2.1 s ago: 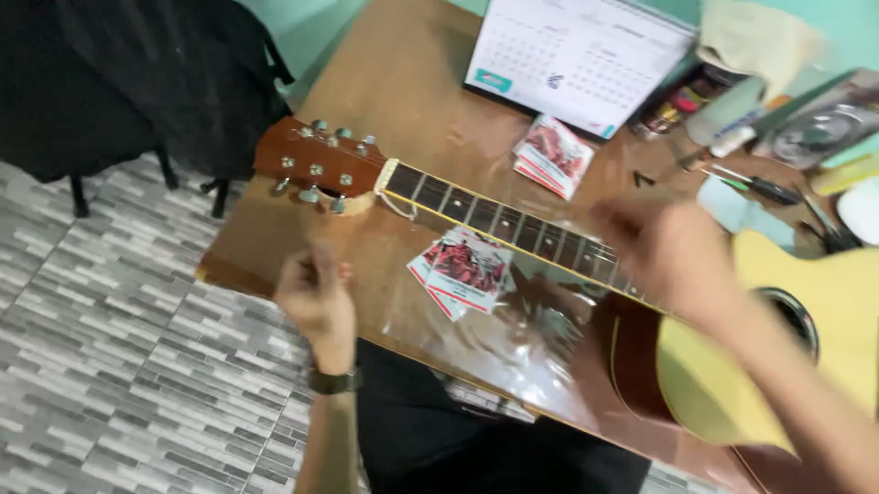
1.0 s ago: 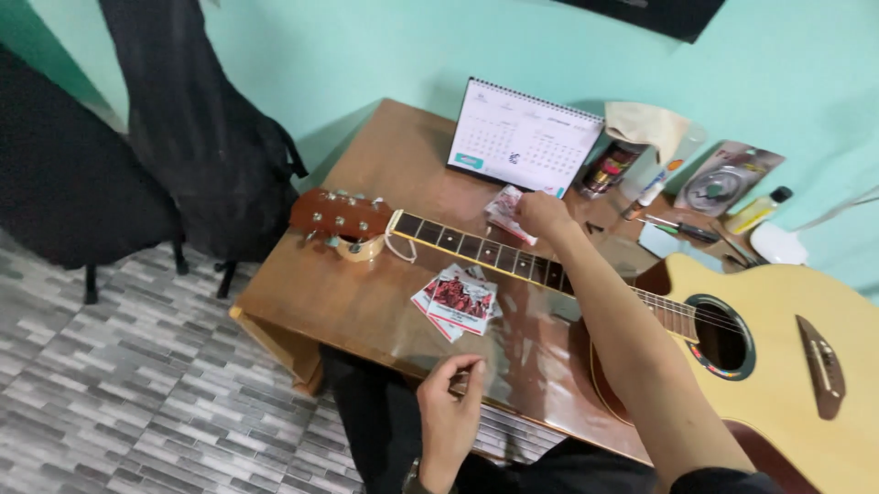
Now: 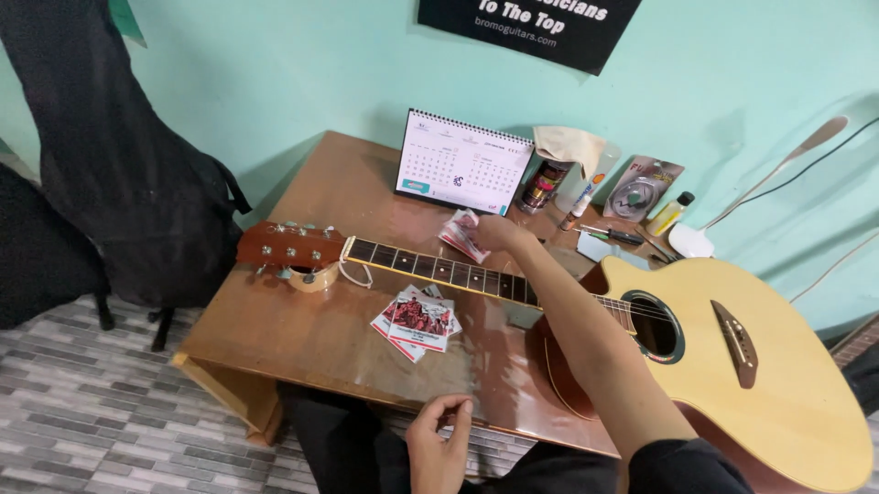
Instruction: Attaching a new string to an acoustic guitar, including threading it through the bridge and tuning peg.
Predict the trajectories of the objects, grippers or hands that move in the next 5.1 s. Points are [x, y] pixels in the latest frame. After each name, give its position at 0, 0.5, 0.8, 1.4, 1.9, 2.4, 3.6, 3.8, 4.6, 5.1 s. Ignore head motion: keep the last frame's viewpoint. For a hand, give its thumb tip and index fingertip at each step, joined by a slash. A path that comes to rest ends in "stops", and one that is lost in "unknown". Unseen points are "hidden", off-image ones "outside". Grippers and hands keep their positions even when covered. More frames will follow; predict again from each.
red and white string packet: [464, 228] [471, 231] [512, 222] [596, 419] [548, 434] [509, 423] [488, 419] [494, 421] [465, 331] [465, 331]
bronze guitar string: hidden hidden hidden hidden hidden [534, 446] [535, 459] [518, 450] [537, 481] [548, 493]
left hand: [465, 405]/[471, 401] [447, 382]/[452, 378] [467, 296]/[460, 292] [579, 406]/[575, 389] [531, 437]/[526, 416] [489, 397]/[485, 367] outside/[491, 411] [461, 432]/[479, 427] [538, 447]/[528, 426] [531, 444]/[541, 452]
right hand: [468, 232]/[484, 242] [485, 236]/[488, 242] [530, 248]/[524, 238] [630, 402]/[615, 367] [573, 441]/[573, 427] [544, 479]/[547, 452] [517, 427]/[549, 449] [532, 410]/[504, 433] [547, 429]/[523, 442] [574, 455]/[575, 463]

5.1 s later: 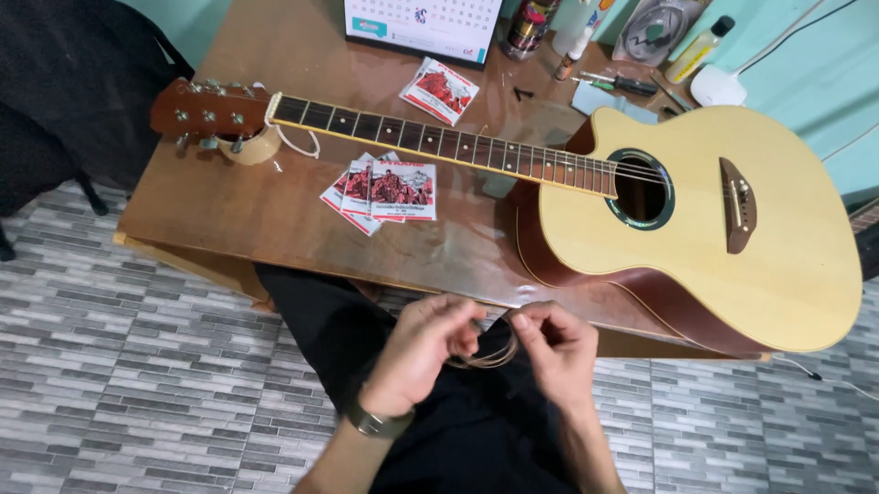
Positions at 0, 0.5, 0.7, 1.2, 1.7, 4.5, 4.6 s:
bronze guitar string: [485, 350] [488, 353] [489, 337] [468, 351] [489, 308] [453, 220] [454, 217]
left hand: [470, 306]/[483, 313] [472, 318]/[481, 333] [463, 312]/[448, 342] [467, 321]/[482, 304] [364, 329]/[367, 284] unknown
right hand: [517, 316]/[518, 323] [522, 329]/[518, 346] [506, 323]/[502, 329] [513, 326]/[513, 298] [525, 320]/[518, 320] [743, 213]/[747, 209] [751, 211]/[748, 204]

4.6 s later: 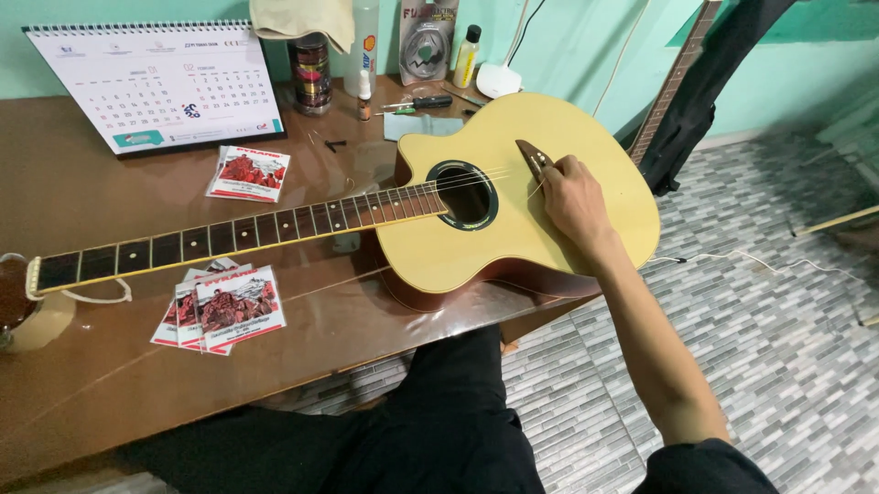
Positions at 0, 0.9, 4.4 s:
bronze guitar string: [309, 291] [302, 281] [298, 271]

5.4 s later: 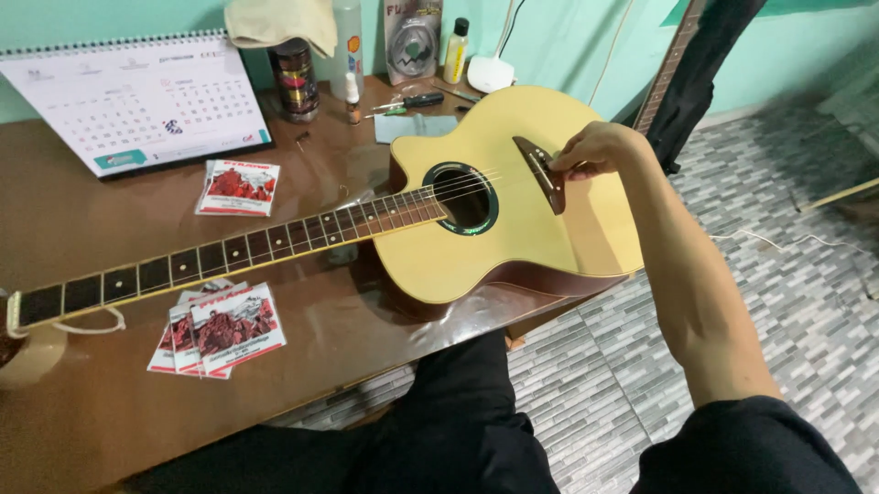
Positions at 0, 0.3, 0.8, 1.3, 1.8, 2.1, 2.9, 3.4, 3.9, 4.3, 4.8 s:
bronze guitar string: [282, 244] [275, 240] [254, 240] [201, 256] outside outside outside outside outside outside outside

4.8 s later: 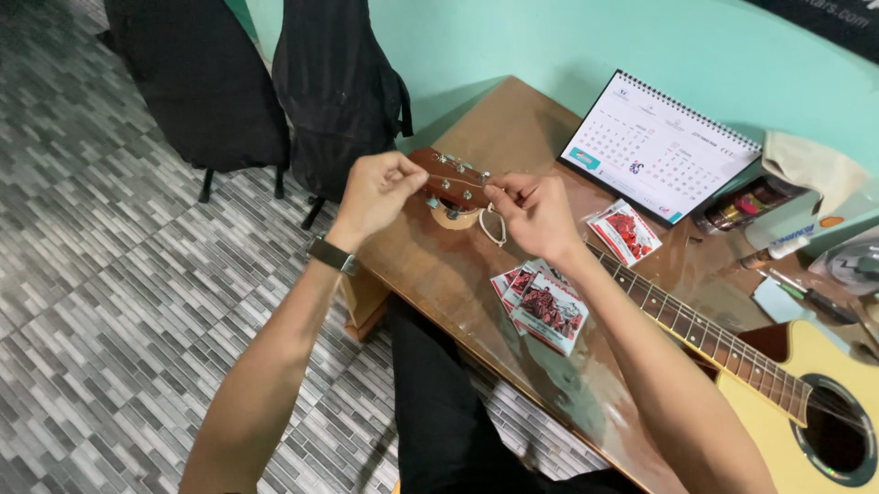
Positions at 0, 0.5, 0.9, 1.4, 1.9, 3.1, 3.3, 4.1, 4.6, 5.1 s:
bronze guitar string: [474, 184] [488, 203] [469, 195] [464, 201] [508, 198] [485, 193] [436, 177] [442, 159] [451, 162] [452, 171]
left hand: [429, 181]/[430, 176] [464, 202]/[470, 162] [461, 206]/[450, 195] [437, 165]/[427, 189] [413, 136]/[393, 149] [413, 151]/[397, 169] [406, 157]/[394, 170] [428, 153]/[433, 155] [429, 161]/[435, 158] [416, 175]/[422, 167]
right hand: [489, 195]/[485, 200] [476, 207]/[476, 207] [477, 197]/[469, 201] [470, 200]/[465, 205] [519, 209]/[516, 207] [493, 200]/[492, 195] [445, 186]/[443, 176] [446, 168]/[437, 159] [455, 160]/[456, 156] [458, 179]/[460, 181]

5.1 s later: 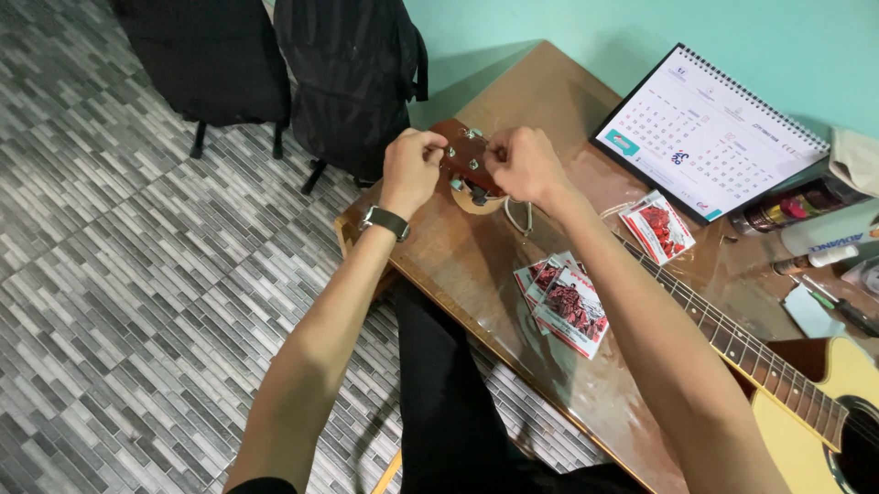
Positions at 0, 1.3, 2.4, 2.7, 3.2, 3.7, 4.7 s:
bronze guitar string: [481, 151] [482, 153] [475, 154] [479, 145] [467, 142] [439, 150] [463, 152]
left hand: [440, 153]/[447, 144] [448, 155]/[452, 149] [400, 129]/[396, 130] [435, 148]/[433, 131] [405, 152]/[406, 150] [408, 161]/[409, 152] [441, 147]/[446, 148]
right hand: [487, 160]/[488, 162] [492, 167]/[490, 172] [491, 152]/[486, 147] [491, 145]/[488, 139] [482, 144]/[480, 147] [451, 162]/[450, 155] [473, 152]/[467, 147]

